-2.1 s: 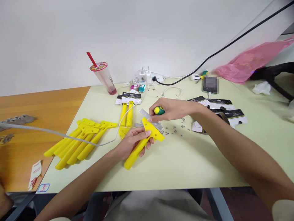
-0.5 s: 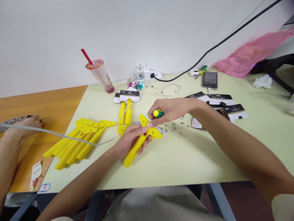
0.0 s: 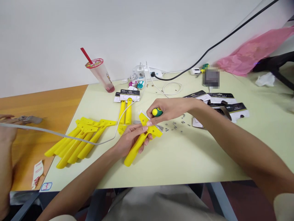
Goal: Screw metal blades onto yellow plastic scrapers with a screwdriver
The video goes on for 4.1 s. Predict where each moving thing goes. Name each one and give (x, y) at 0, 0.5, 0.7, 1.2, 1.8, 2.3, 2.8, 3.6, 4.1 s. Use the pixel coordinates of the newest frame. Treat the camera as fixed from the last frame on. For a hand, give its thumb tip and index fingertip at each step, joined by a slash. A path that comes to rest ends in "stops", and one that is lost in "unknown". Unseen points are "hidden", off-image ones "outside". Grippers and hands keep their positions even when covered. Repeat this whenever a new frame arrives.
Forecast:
yellow plastic scraper: (141, 141) (141, 140) (140, 140) (140, 139) (139, 138) (135, 134) stops
green and yellow screwdriver: (157, 112) (157, 113) (157, 112) (157, 111) (157, 110) (167, 113) (164, 115) (162, 121) (163, 118)
metal scraper blade: (151, 120) (150, 120) (150, 120) hidden hidden (141, 112) (142, 113) stops
left hand: (149, 127)/(148, 133) (148, 125)/(149, 134) (148, 125)/(148, 133) (148, 124)/(148, 133) (146, 122)/(146, 130) (140, 116)/(140, 123) (141, 118)/(141, 124) stops
right hand: (149, 127)/(158, 123) (150, 127)/(157, 123) (150, 127)/(158, 123) (149, 127)/(157, 123) (148, 124)/(156, 121) (169, 122)/(168, 120) (169, 125)/(168, 123) (169, 131)/(168, 127) (169, 127)/(170, 123)

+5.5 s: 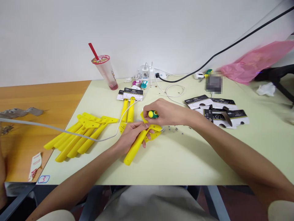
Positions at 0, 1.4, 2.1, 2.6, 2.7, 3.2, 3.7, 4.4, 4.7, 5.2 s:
green and yellow screwdriver: (153, 114) (156, 111) (169, 114) (168, 117) (167, 117) (166, 117) (168, 114) (160, 117) (160, 115) (158, 109)
left hand: (151, 124)/(151, 129) (153, 126)/(152, 132) (148, 121)/(145, 129) (148, 122)/(146, 128) (148, 122)/(145, 128) (149, 121)/(144, 129) (150, 122)/(148, 129) (150, 122)/(149, 127) (150, 122)/(149, 128) (150, 122)/(147, 123)
right hand: (148, 120)/(148, 121) (146, 120)/(146, 109) (171, 124)/(171, 123) (172, 126)/(171, 125) (170, 127)/(172, 126) (169, 127)/(173, 120) (164, 125)/(166, 122) (156, 125)/(156, 124) (154, 122)/(154, 120) (149, 118)/(151, 118)

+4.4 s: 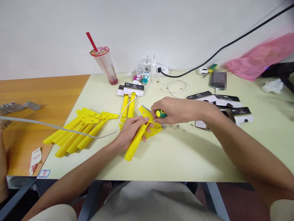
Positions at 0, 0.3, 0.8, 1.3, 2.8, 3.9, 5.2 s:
yellow plastic scraper: (140, 133) (140, 133) (139, 133) (143, 124) (141, 129) (142, 134) (138, 129)
green and yellow screwdriver: (161, 114) (162, 111) (160, 105) (160, 101) (165, 98) (162, 102) (168, 94)
metal scraper blade: (149, 111) (149, 111) (153, 115) (154, 108) (154, 106) (157, 113) (152, 109)
left hand: (151, 118)/(150, 124) (151, 118)/(150, 124) (151, 118)/(148, 119) (151, 124)/(149, 105) (148, 117)/(144, 110) (151, 117)/(147, 119) (147, 114)/(142, 115)
right hand: (157, 122)/(157, 120) (155, 119)/(156, 116) (150, 114)/(153, 115) (150, 111)/(153, 110) (153, 107)/(153, 107) (152, 111)/(155, 112) (161, 95)/(160, 90)

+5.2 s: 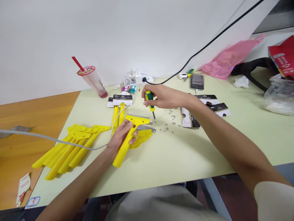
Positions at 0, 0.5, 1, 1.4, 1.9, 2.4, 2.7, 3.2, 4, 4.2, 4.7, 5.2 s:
yellow plastic scraper: (129, 138) (129, 138) (131, 141) (132, 143) (133, 143) (133, 143) (133, 143) (132, 143) (131, 142) (129, 140) (126, 135) (127, 136)
green and yellow screwdriver: (151, 102) (151, 102) (152, 90) (142, 99) (139, 103) (139, 104) (139, 103) (137, 106) (128, 110) (122, 108) (120, 99) (122, 94)
metal scraper blade: (139, 117) (139, 117) (144, 120) (146, 123) (146, 123) (146, 123) (146, 123) (146, 123) (143, 122) (140, 119) (134, 115) (130, 115)
small metal screw: (155, 122) (154, 121) (148, 115) (137, 124) (135, 124) (136, 127) (136, 126) hidden hidden hidden hidden hidden
left hand: (134, 122)/(131, 123) (134, 122)/(131, 123) (139, 125)/(135, 127) (141, 127)/(138, 129) (141, 127)/(137, 130) (141, 126)/(137, 129) (141, 127)/(137, 129) (141, 127)/(138, 130) (138, 125)/(134, 128) (135, 123)/(132, 126) (129, 119)/(127, 122) (132, 119)/(130, 125)
right hand: (145, 104)/(144, 99) (145, 104)/(144, 100) (143, 95)/(143, 87) (134, 104)/(135, 96) (130, 109)/(130, 102) (131, 110)/(130, 103) (131, 109)/(132, 101) (131, 113)/(128, 106) (124, 116)/(116, 108) (120, 111)/(107, 106) (119, 103)/(102, 91) (123, 103)/(107, 90)

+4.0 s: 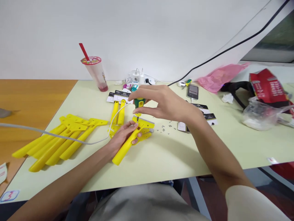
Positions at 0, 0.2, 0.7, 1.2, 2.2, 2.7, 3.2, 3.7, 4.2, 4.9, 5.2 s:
yellow plastic scraper: (131, 139) (130, 136) (127, 131) (128, 132) (131, 138) stops
green and yellow screwdriver: (139, 107) (135, 104) (133, 95) (134, 91) (137, 105) (138, 102) (140, 101) (140, 101) (139, 103) stops
metal scraper blade: (145, 120) (142, 117) (137, 113) (132, 112) (143, 119) (143, 118) (142, 117) (141, 117) (142, 118) stops
left hand: (141, 123)/(135, 125) (138, 121)/(133, 123) (133, 116)/(128, 119) (135, 117)/(131, 122) (139, 123)/(133, 123) (139, 123)/(134, 123) (138, 121)/(133, 123) (137, 121)/(133, 122) (138, 122)/(133, 122) stops
right hand: (135, 112)/(127, 103) (133, 106)/(119, 100) (132, 99)/(116, 85) (133, 99)/(120, 84) (133, 107)/(120, 99) (134, 108)/(124, 96) (137, 103)/(130, 97) (137, 104)/(130, 99) (135, 109)/(127, 101) (129, 116)/(130, 98) (130, 111)/(130, 102)

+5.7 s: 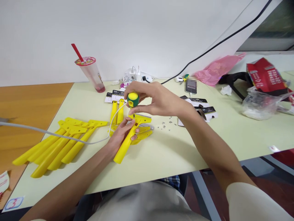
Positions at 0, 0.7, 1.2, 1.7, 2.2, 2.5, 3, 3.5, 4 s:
green and yellow screwdriver: (133, 101) (141, 109) (137, 114) (138, 108) (140, 90) (138, 93) (131, 97) (135, 99) (132, 102)
metal scraper blade: (142, 115) (141, 116) (143, 117) (145, 118) (147, 119) (147, 119) (145, 118) stops
left hand: (138, 119)/(131, 121) (141, 122)/(135, 123) (137, 119)/(132, 118) (136, 119)/(131, 118) (140, 123)/(135, 125) (142, 123)/(135, 125) (139, 121)/(134, 124) stops
right hand: (130, 110)/(124, 99) (138, 123)/(129, 110) (141, 123)/(133, 117) (133, 120)/(127, 106) (125, 83)/(134, 86) (124, 86)/(132, 89) (127, 103)/(120, 90) (128, 112)/(125, 95) (130, 109)/(119, 101)

